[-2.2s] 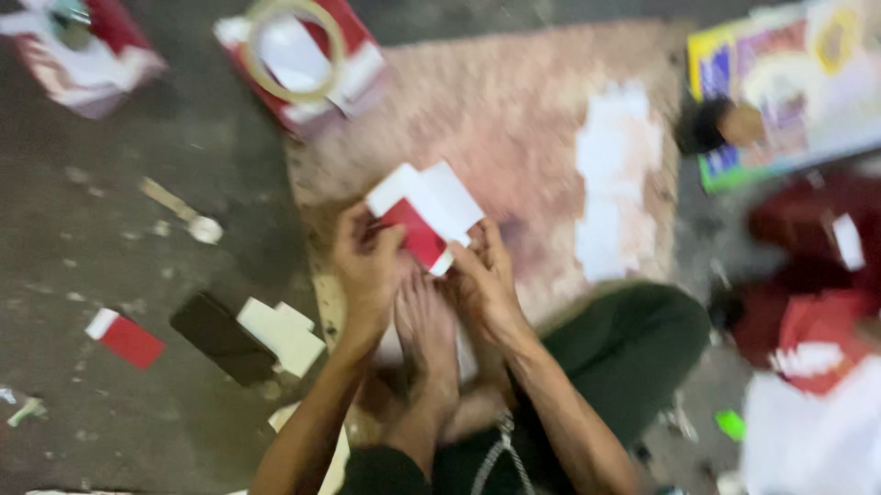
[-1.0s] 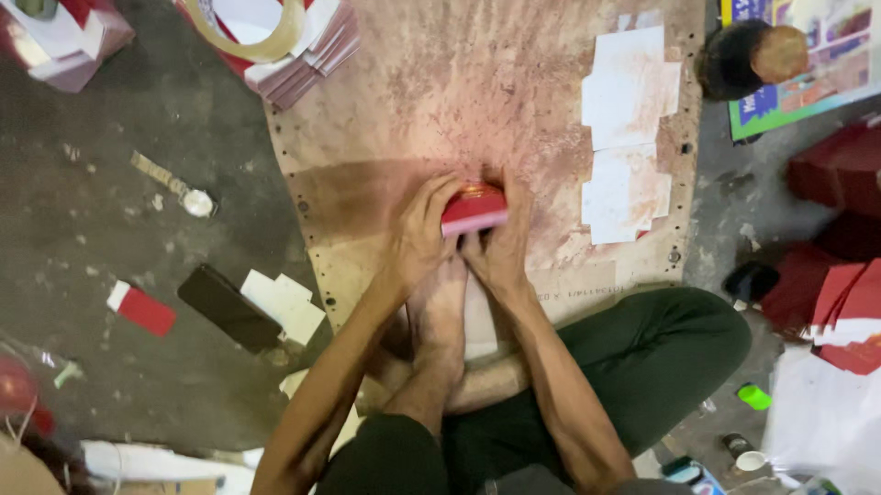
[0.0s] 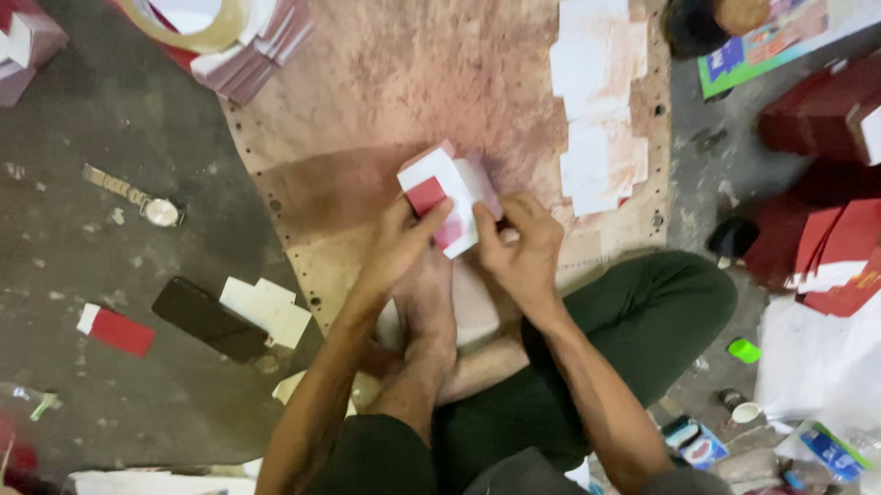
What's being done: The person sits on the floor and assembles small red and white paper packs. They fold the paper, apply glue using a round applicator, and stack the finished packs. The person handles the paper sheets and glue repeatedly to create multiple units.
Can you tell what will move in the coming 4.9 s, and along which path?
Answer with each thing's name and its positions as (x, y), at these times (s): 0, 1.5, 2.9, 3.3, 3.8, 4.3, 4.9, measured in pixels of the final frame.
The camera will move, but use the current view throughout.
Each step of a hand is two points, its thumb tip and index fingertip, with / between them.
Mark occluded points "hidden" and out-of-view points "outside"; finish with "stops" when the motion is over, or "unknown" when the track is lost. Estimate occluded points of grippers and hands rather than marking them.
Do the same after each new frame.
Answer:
stack of red and white paper blanks: (447, 197) (492, 205) (526, 176) (513, 176) (528, 166) (524, 173) (538, 168)
left hand: (446, 219)/(444, 207) (476, 217)/(460, 205) (519, 204)/(467, 146) (483, 239)/(515, 206) (479, 248)/(507, 218) (510, 226)/(530, 186) (504, 225)/(521, 179)
right hand: (481, 217)/(490, 213) (513, 211)/(525, 203) (525, 196)/(565, 168) (525, 199)/(566, 163) (516, 194)/(569, 146) (554, 187)/(605, 152) (534, 194)/(587, 161)

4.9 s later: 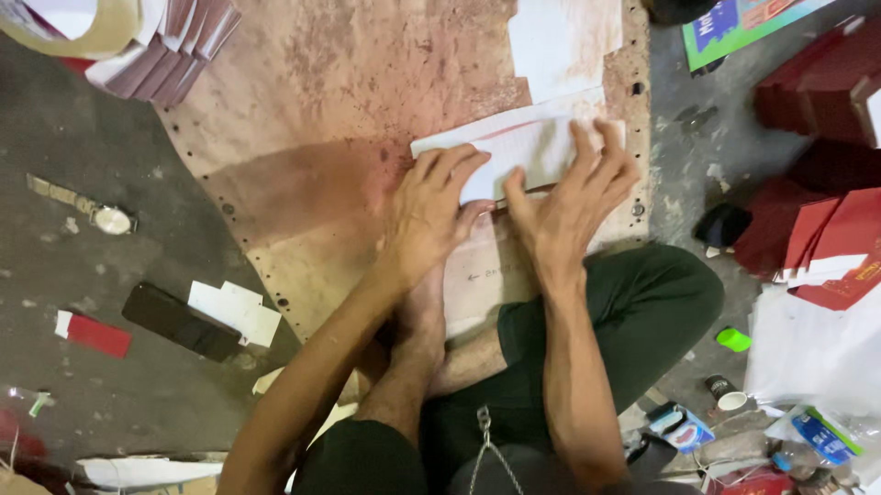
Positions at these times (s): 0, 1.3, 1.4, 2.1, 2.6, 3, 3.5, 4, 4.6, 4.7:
stack of red and white paper blanks: (509, 151) (499, 163) (500, 157) (497, 168) (487, 184) (485, 172) (502, 165) (492, 167) (498, 174) (507, 168)
round black tool with wooden handle: (680, 8) (747, 8) (775, 2) outside outside (550, 162) (515, 200) (557, 187) (586, 238) (545, 218)
left hand: (475, 214)/(489, 165) (486, 205)/(484, 169) (487, 202)/(485, 165) (489, 207)/(486, 173) (483, 220)/(478, 182) (485, 216)/(457, 138) (472, 216)/(456, 128) (476, 212)/(482, 139) (476, 209)/(474, 131) (469, 236)/(463, 160)
right hand: (508, 179)/(562, 142) outside outside/(806, 22) outside outside (546, 163)/(574, 145) (492, 185)/(520, 145) (534, 173)/(565, 137) (560, 225)/(589, 185) (520, 234)/(558, 199)

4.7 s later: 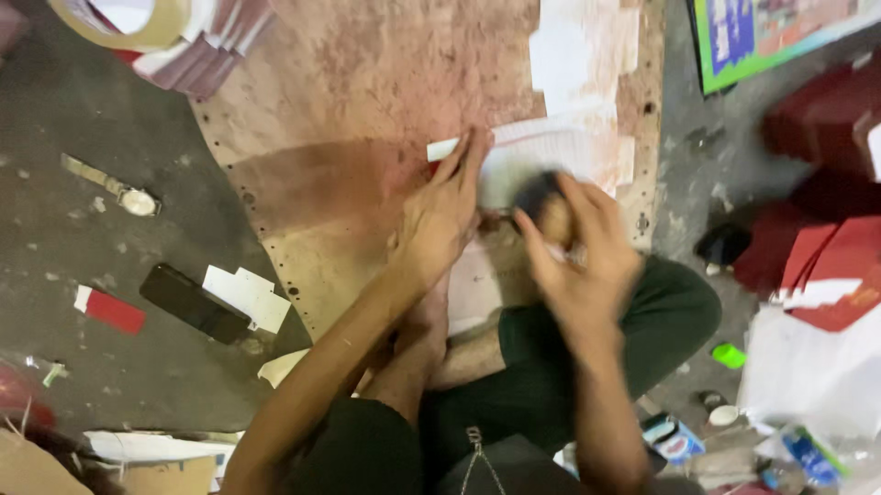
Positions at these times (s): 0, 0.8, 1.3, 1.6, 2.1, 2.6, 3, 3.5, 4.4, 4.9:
stack of red and white paper blanks: (512, 159) (502, 159) (506, 133) (497, 145) (498, 157) (488, 153) (497, 147) (520, 166) (510, 170) (530, 169)
round black tool with wooden handle: (548, 209) (523, 205) (578, 142) (590, 172) (573, 159) (510, 153) (522, 183) (741, 23) stops
left hand: (472, 225)/(468, 150) (465, 199)/(472, 118) (493, 211)/(501, 153) (473, 206)/(516, 168) (464, 215)/(501, 188) (476, 215)/(457, 114) (477, 207)/(459, 124) (483, 210)/(485, 180) (302, 168)/(253, 119) (475, 175)/(503, 106)
right hand: (523, 224)/(561, 190) (506, 184)/(530, 148) (559, 188)/(587, 163) (574, 191)/(593, 166) (555, 176)/(595, 147) (501, 189)/(536, 153) (516, 194)/(562, 162) (535, 214)/(520, 162) (515, 217)/(547, 139) (504, 224)/(533, 150)

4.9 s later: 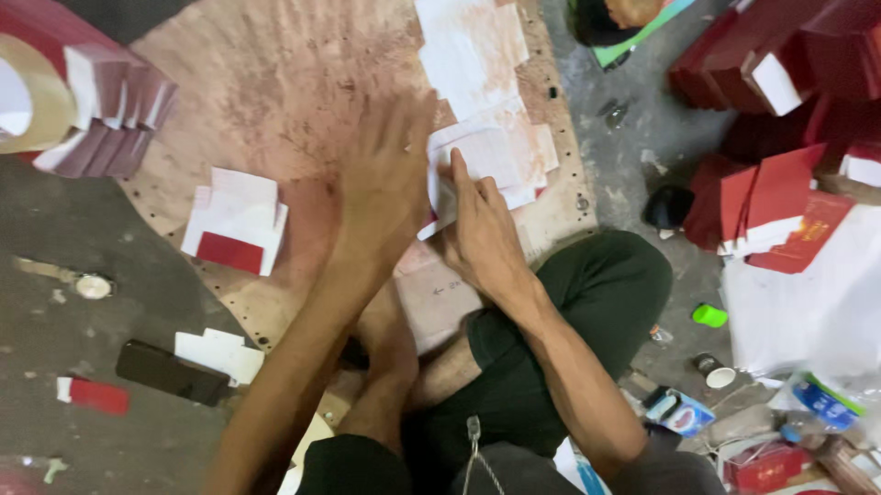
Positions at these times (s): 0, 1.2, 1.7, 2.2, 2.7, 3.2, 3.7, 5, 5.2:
stack of red and white paper blanks: (471, 176) (488, 171) (439, 215) (414, 254) (397, 231) (404, 248) (395, 251) (373, 219) (362, 236)
left hand: (422, 189)/(431, 121) (448, 164)/(457, 110) (421, 237)/(413, 203) (393, 285)/(393, 254) (373, 263)/(358, 234) (365, 268)/(349, 237) (366, 264)/(351, 232) (363, 258)/(360, 234) (364, 263)/(350, 231)
right hand: (459, 231)/(468, 158) (485, 224)/(539, 176) (478, 246)/(493, 216) (417, 259)/(428, 243) (406, 257)/(419, 230) (456, 235)/(440, 230) (440, 241)/(426, 228) (433, 261)/(440, 257) (431, 260)/(435, 238)

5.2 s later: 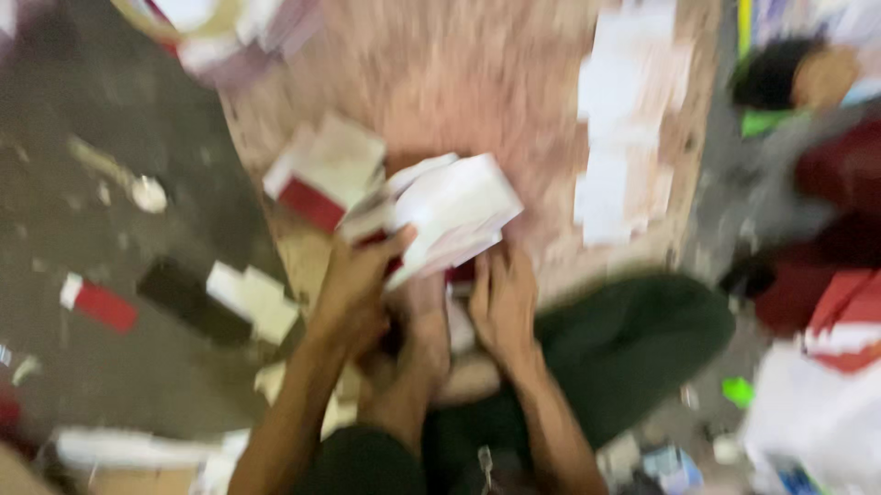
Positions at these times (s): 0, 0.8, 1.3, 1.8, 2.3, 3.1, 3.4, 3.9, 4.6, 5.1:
stack of red and white paper blanks: (438, 214) (428, 194) (449, 197) (454, 226) (453, 220) (436, 223) (440, 209) (457, 213) (433, 191) (434, 180)
left hand: (435, 244)/(424, 205) (391, 231)/(389, 186) (426, 251)/(421, 224) (429, 246)/(424, 221) (425, 236)/(405, 196) (421, 228)/(411, 191) (432, 241)/(432, 216) (438, 238)/(430, 211) (421, 224)/(413, 204) (439, 264)/(426, 238)
right hand: (492, 257)/(501, 236) (579, 234)/(591, 233) (494, 259)/(499, 238) (491, 269)/(486, 256) (504, 251)/(502, 232) (489, 242)/(489, 224) (501, 257)/(499, 237) (499, 277)/(500, 265) (497, 258)/(493, 248) (494, 258)/(495, 235)

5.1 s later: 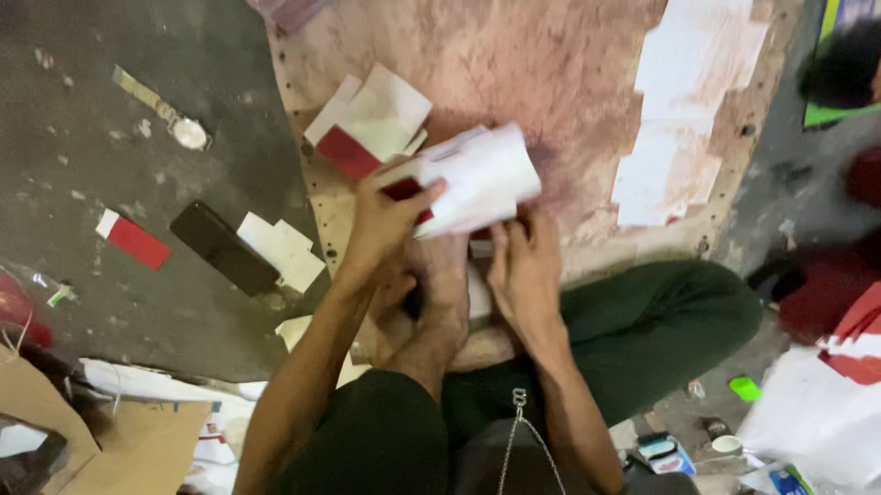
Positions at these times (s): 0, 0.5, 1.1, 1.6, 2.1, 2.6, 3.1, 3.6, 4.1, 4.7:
stack of red and white paper blanks: (461, 180) (491, 219) (466, 238) (457, 211) (458, 203) (440, 195) (455, 199) (465, 214) (470, 213) (466, 258)
left hand: (458, 261)/(448, 235) (441, 263)/(437, 228) (440, 230)/(434, 206) (430, 231)/(423, 221) (442, 221)/(432, 217) (431, 231)/(433, 213) (441, 231)/(440, 212) (451, 243)/(446, 223) (449, 238)/(439, 219) (450, 240)/(425, 210)
right hand: (513, 260)/(515, 238) (524, 268)/(522, 246) (508, 265)/(510, 248) (513, 252)/(509, 240) (507, 260)/(508, 253) (506, 270)/(509, 251) (508, 273)/(506, 252) (510, 287)/(508, 268) (509, 282)/(507, 266) (508, 263)/(507, 236)

